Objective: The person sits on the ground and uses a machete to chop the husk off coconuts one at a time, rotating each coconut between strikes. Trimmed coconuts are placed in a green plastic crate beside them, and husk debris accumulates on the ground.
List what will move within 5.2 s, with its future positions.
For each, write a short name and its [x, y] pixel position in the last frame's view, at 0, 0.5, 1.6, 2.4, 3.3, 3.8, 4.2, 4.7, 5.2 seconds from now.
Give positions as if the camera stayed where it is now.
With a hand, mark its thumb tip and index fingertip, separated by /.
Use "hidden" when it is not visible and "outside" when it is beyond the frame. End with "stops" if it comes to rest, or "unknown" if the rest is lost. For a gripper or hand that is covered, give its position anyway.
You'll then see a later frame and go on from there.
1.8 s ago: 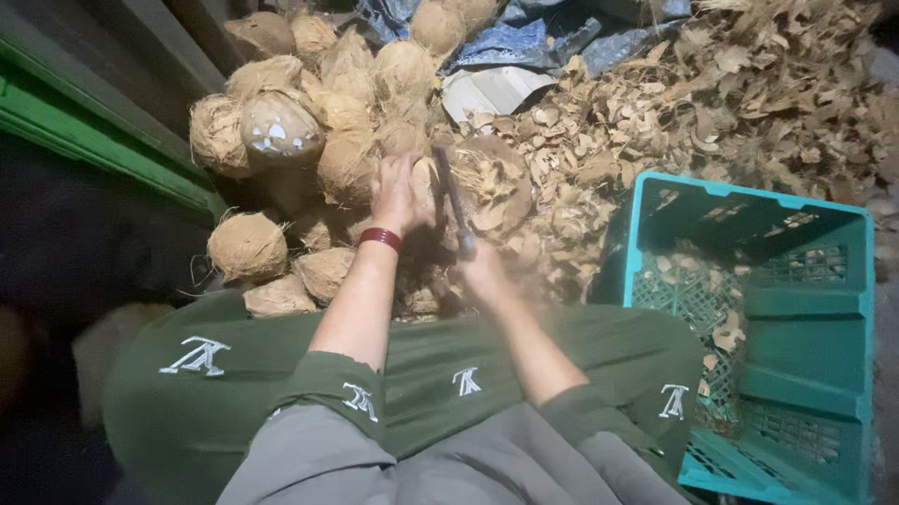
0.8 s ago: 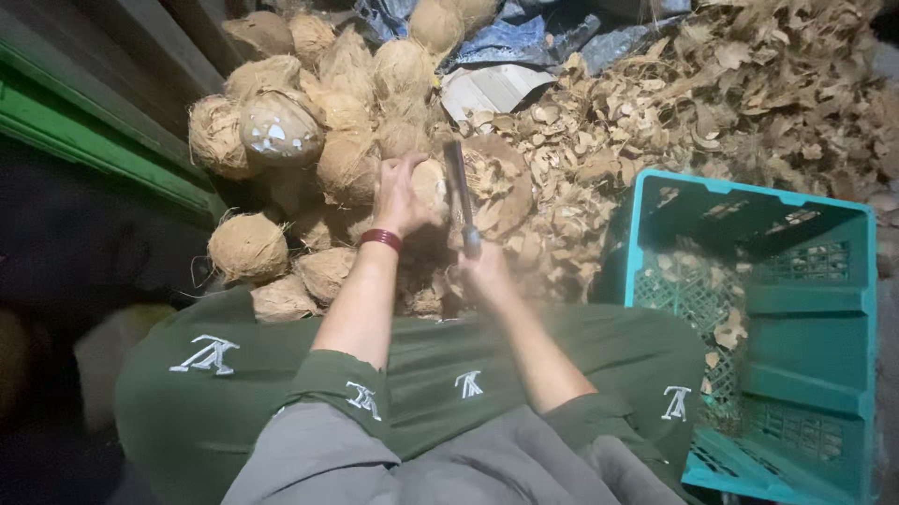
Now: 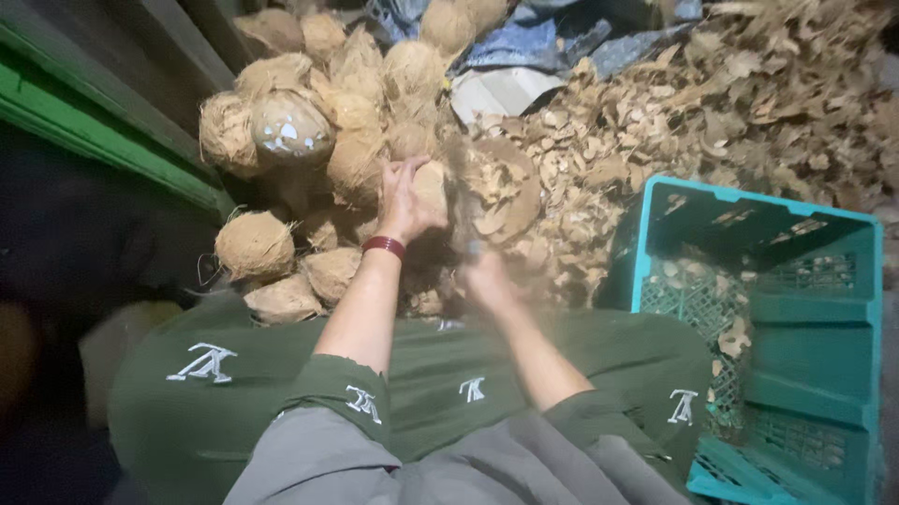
machete: [462, 203] [467, 206] [465, 222] [443, 190] [465, 215] [469, 219] [474, 174] [475, 173] [478, 184]
right hand: [472, 257]/[472, 252] [468, 262]/[463, 251] [469, 278]/[467, 273] [474, 258]/[467, 243] [466, 266]/[464, 255] [471, 267]/[465, 263] [463, 257]/[468, 237] [469, 256]/[467, 247] [469, 258]/[468, 252]

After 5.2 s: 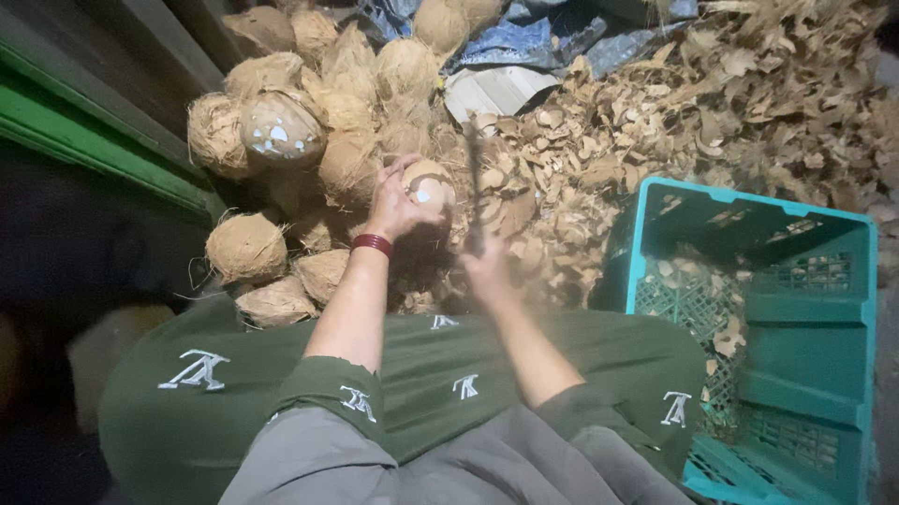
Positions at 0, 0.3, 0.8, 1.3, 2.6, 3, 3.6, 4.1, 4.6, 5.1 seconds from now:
machete: [473, 182] [466, 218] [467, 220] [473, 173] [459, 181] [470, 204] [488, 181] [452, 183] [466, 214] [441, 198]
left hand: [444, 219]/[420, 156] [443, 219]/[415, 154] [448, 193]/[416, 146] [444, 215]/[411, 149] [442, 218]/[421, 152] [440, 219]/[407, 146] [439, 219]/[418, 153] [444, 187]/[429, 145] [440, 206]/[407, 154] [435, 215]/[415, 155]
right hand: [465, 257]/[464, 251] [464, 271]/[464, 261] [461, 269]/[461, 267] [471, 241]/[471, 227] [457, 251]/[457, 244] [460, 271]/[455, 262] [466, 250]/[467, 246] [461, 257]/[461, 242] [463, 260]/[459, 260] [463, 255]/[464, 224]

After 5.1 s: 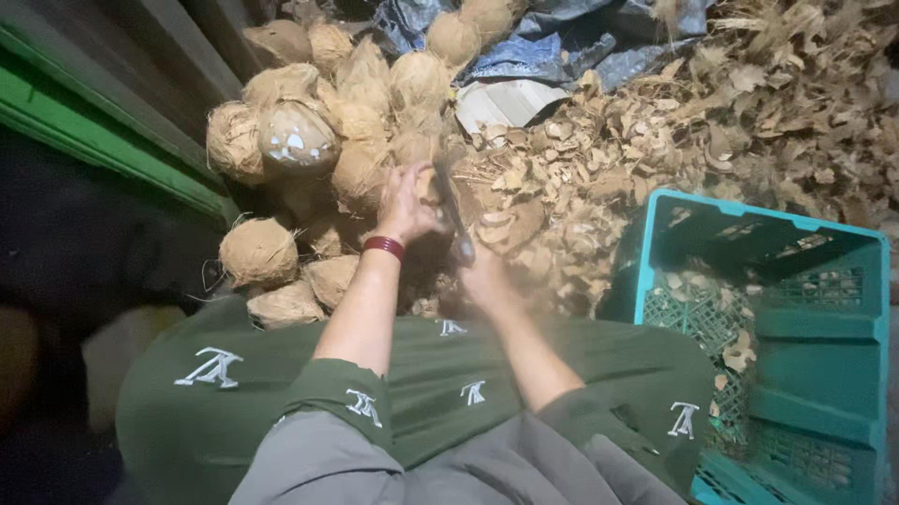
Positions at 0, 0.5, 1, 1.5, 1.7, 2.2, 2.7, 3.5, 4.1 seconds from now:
machete: [451, 208] [479, 218] [454, 209] [465, 186] [496, 216] [458, 206] [456, 182] [474, 214] [497, 199]
right hand: [471, 264]/[473, 233] [476, 261]/[470, 250] [470, 268]/[465, 253] [479, 261]/[474, 241] [482, 268]/[476, 267] [475, 266]/[470, 247] [469, 266]/[465, 248] [467, 267]/[464, 256] [474, 268]/[473, 261]

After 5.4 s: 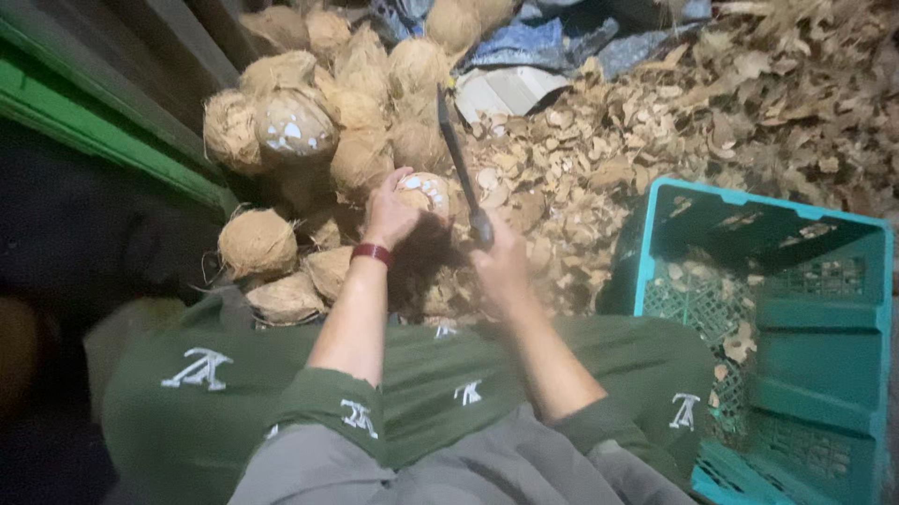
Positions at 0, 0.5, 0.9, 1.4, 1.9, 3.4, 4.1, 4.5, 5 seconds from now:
machete: [459, 161] [489, 203] [485, 214] [511, 200] [486, 213] [472, 183] [474, 182] [506, 197] [479, 218]
left hand: [414, 204]/[409, 166] [452, 226]/[400, 171] [446, 223]/[406, 176] [451, 225]/[403, 174] [455, 209]/[385, 159] [454, 215]/[418, 157] [452, 225]/[419, 168] [452, 227]/[415, 168] [444, 227]/[407, 167]
right hand: [477, 250]/[467, 223] [478, 254]/[474, 246] [477, 257]/[472, 253] [486, 255]/[484, 243] [473, 264]/[473, 256] [474, 257]/[473, 248] [474, 263]/[476, 242] [481, 259]/[486, 253] [469, 275]/[471, 266]

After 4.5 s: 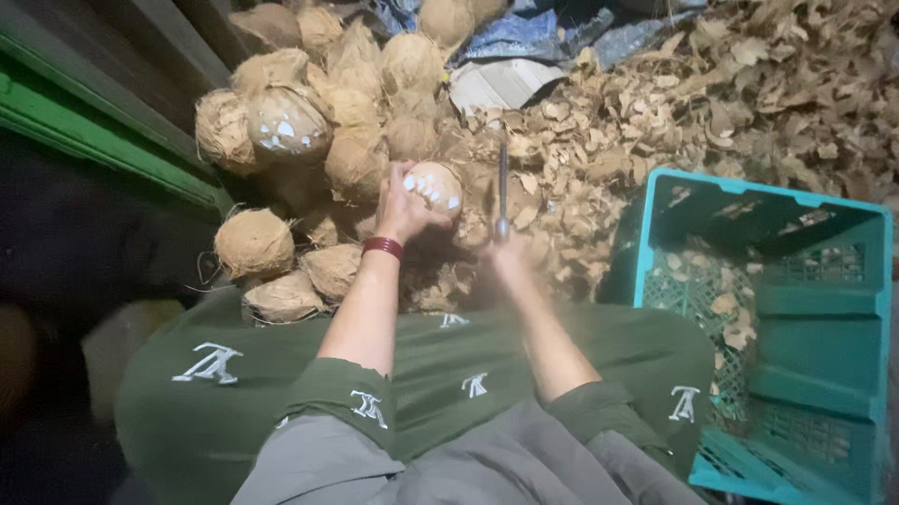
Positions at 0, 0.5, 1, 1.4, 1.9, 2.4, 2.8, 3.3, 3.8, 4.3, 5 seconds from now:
machete: [503, 188] [476, 210] [484, 212] [472, 209] [451, 166] [477, 184] [458, 200] [494, 156] [453, 165] [478, 199] [469, 161]
left hand: [449, 219]/[410, 161] [441, 220]/[402, 160] [448, 214]/[418, 159] [444, 218]/[412, 163] [446, 213]/[432, 162] [444, 216]/[414, 159] [445, 216]/[412, 158] [453, 216]/[435, 162] [439, 210]/[416, 155] [440, 212]/[392, 161] [453, 216]/[410, 157]
right hand: [479, 251]/[484, 245] [467, 268]/[469, 259] [476, 256]/[474, 246] [468, 264]/[469, 254] [481, 246]/[478, 231] [462, 251]/[471, 240] [460, 262]/[456, 243] [482, 251]/[485, 241] [467, 258]/[472, 232] [469, 258]/[464, 254] [471, 250]/[471, 234]

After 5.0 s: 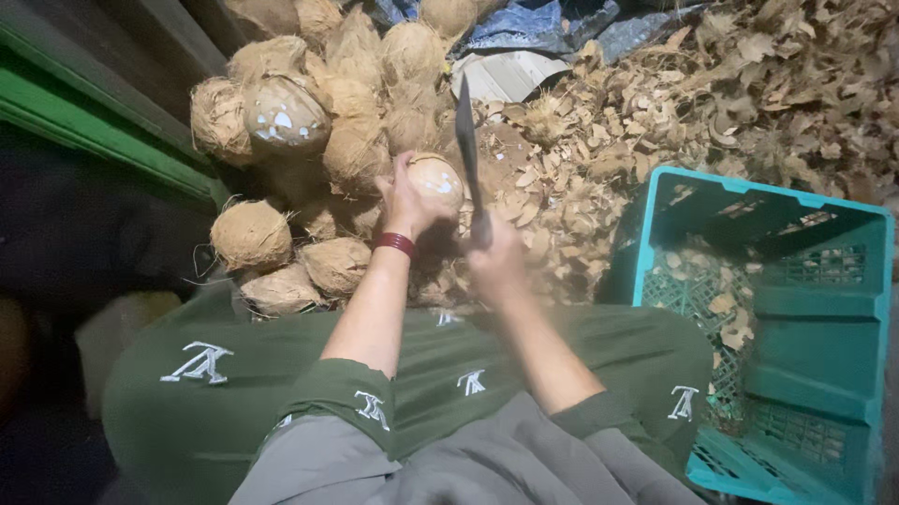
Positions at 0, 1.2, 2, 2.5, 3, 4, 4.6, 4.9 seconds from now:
partly shelled coconut: [433, 185] [429, 182] [430, 186] [432, 186] [417, 188] [417, 194] [436, 184] [427, 186]
machete: [471, 157] [448, 154] [490, 199] [481, 197] [468, 207] [477, 203] [472, 197] [456, 170]
left hand: [453, 213]/[410, 152] [444, 206]/[423, 154] [444, 219]/[419, 150] [435, 206]/[418, 138] [434, 207]/[402, 149] [440, 216]/[387, 151] [451, 212]/[424, 154] [451, 210]/[411, 153]
right hand: [471, 248]/[471, 231] [465, 245]/[463, 230] [474, 256]/[471, 246] [471, 245]/[463, 233] [461, 260]/[462, 260] [473, 257]/[471, 260] [459, 263]/[459, 248] [463, 247]/[465, 230]

